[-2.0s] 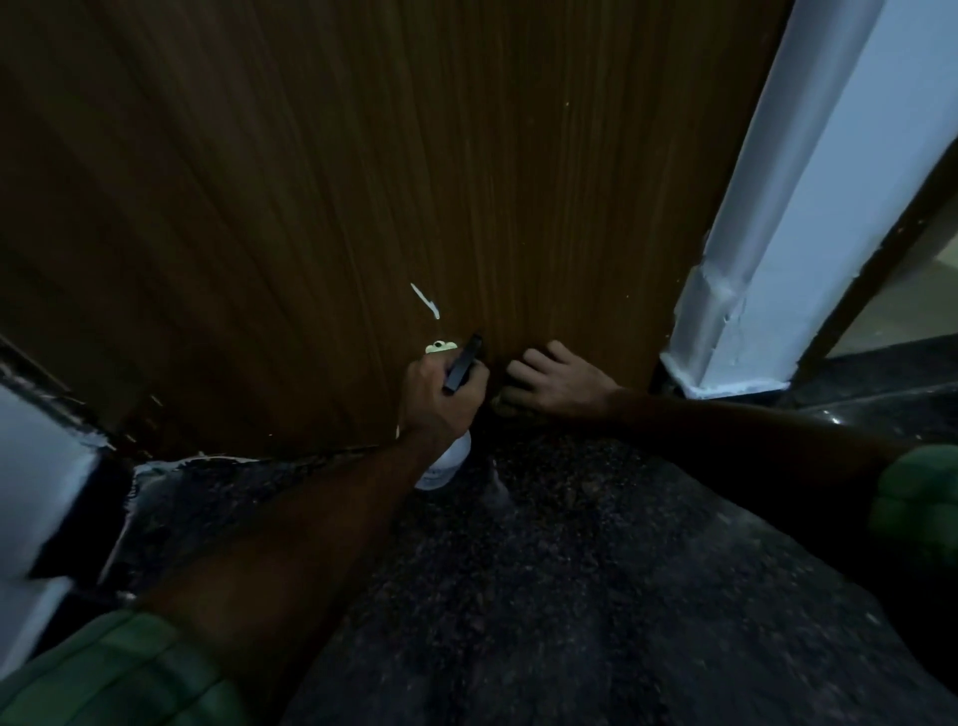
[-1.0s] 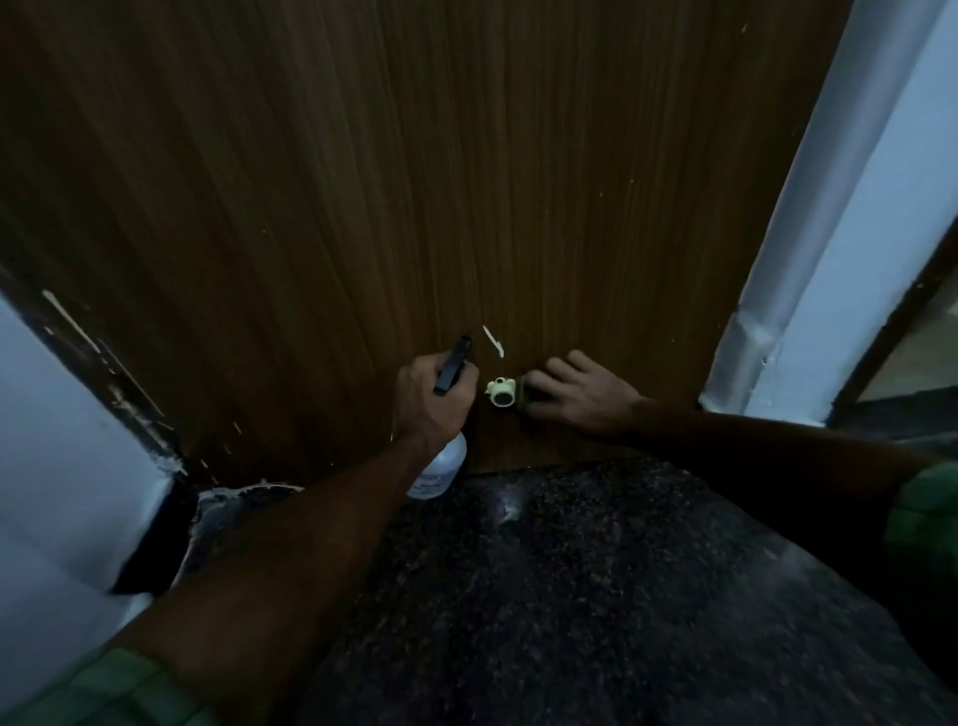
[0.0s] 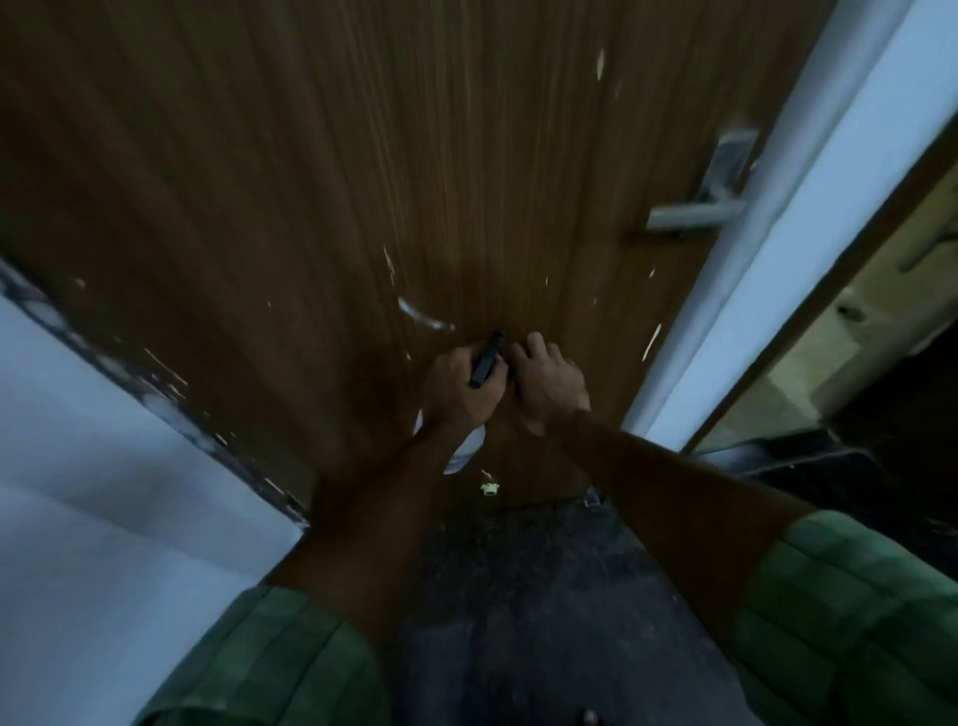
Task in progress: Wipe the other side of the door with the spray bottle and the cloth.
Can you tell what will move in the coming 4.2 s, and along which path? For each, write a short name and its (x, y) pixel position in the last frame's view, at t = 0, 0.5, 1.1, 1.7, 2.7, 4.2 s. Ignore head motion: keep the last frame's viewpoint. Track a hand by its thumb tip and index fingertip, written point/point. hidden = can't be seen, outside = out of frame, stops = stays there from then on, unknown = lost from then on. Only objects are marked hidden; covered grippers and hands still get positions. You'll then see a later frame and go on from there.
white spray bottle with black trigger: (465, 413) (482, 181) (646, 263) (835, 372) outside outside
striped olive cloth: (518, 374) (612, 101) (687, 174) (762, 239) (847, 498) outside
brown wooden door: (427, 210) (427, 210) (427, 210) outside outside hidden
left hand: (505, 360)/(499, 373) (560, 45)/(544, 113) (686, 140)/(665, 203) (803, 245)/(841, 268) outside outside
right hand: (509, 385)/(510, 350) (612, 147)/(634, 78) (693, 194)/(702, 166) (770, 265)/(759, 222) (875, 482)/(819, 470) outside

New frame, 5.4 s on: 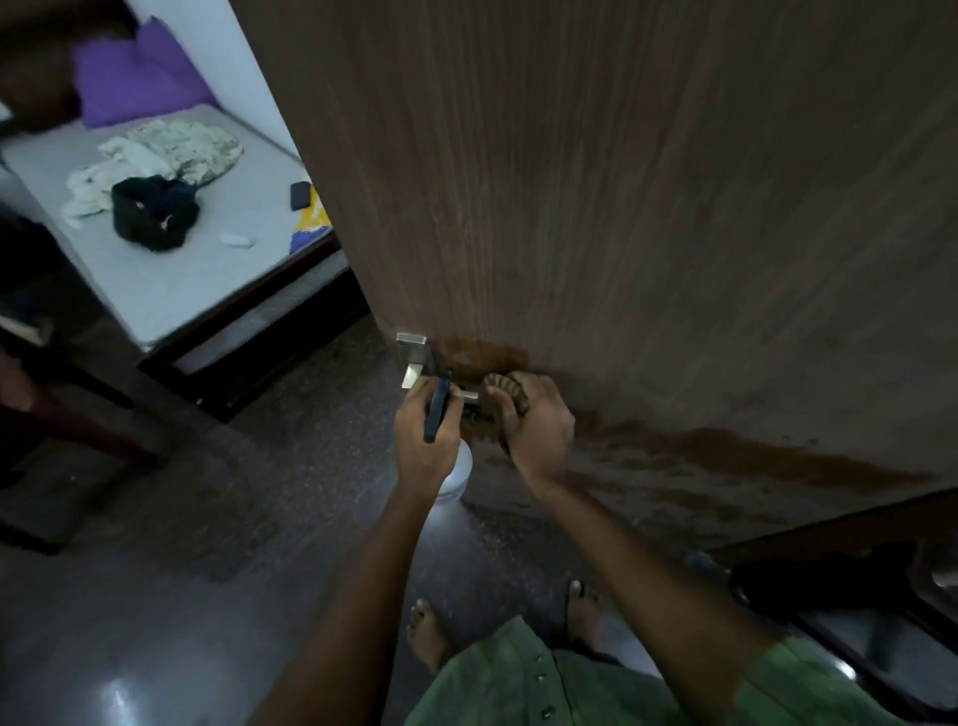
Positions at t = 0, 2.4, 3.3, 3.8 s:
white spray bottle with black trigger: (445, 449) outside outside outside
striped olive cloth: (504, 398) outside outside outside
brown wooden door: (629, 247) (769, 669) (775, 713) outside
left hand: (454, 389)/(457, 401) outside outside outside
right hand: (497, 386)/(513, 381) outside outside outside

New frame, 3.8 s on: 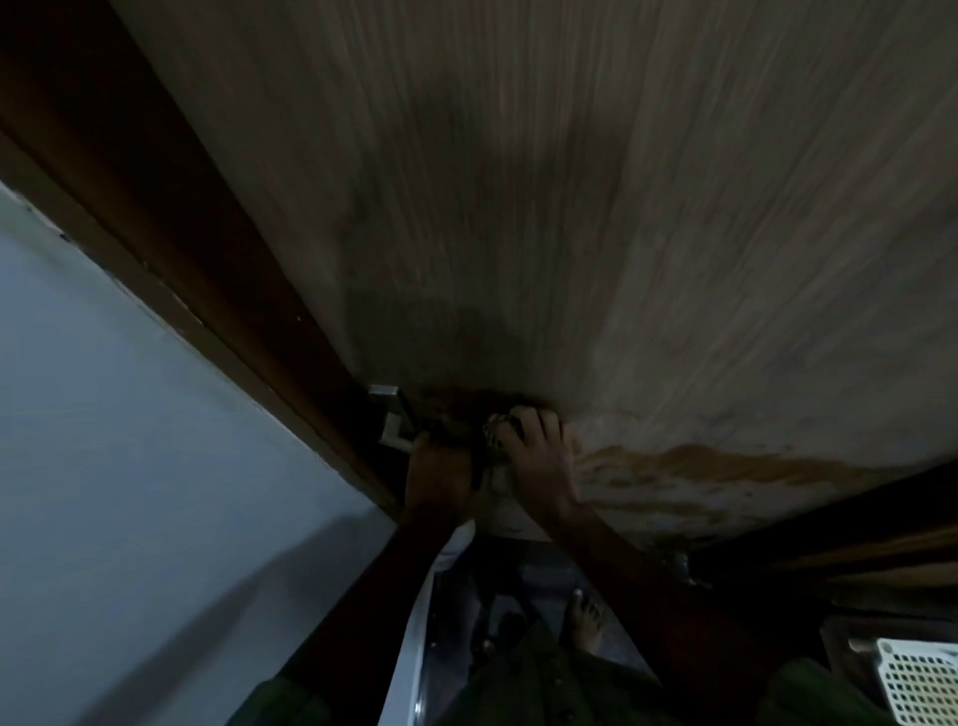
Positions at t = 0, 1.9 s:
white spray bottle with black trigger: (457, 509) outside
striped olive cloth: (501, 433) outside
left hand: (478, 445)/(469, 437) outside
right hand: (506, 443)/(504, 427) outside

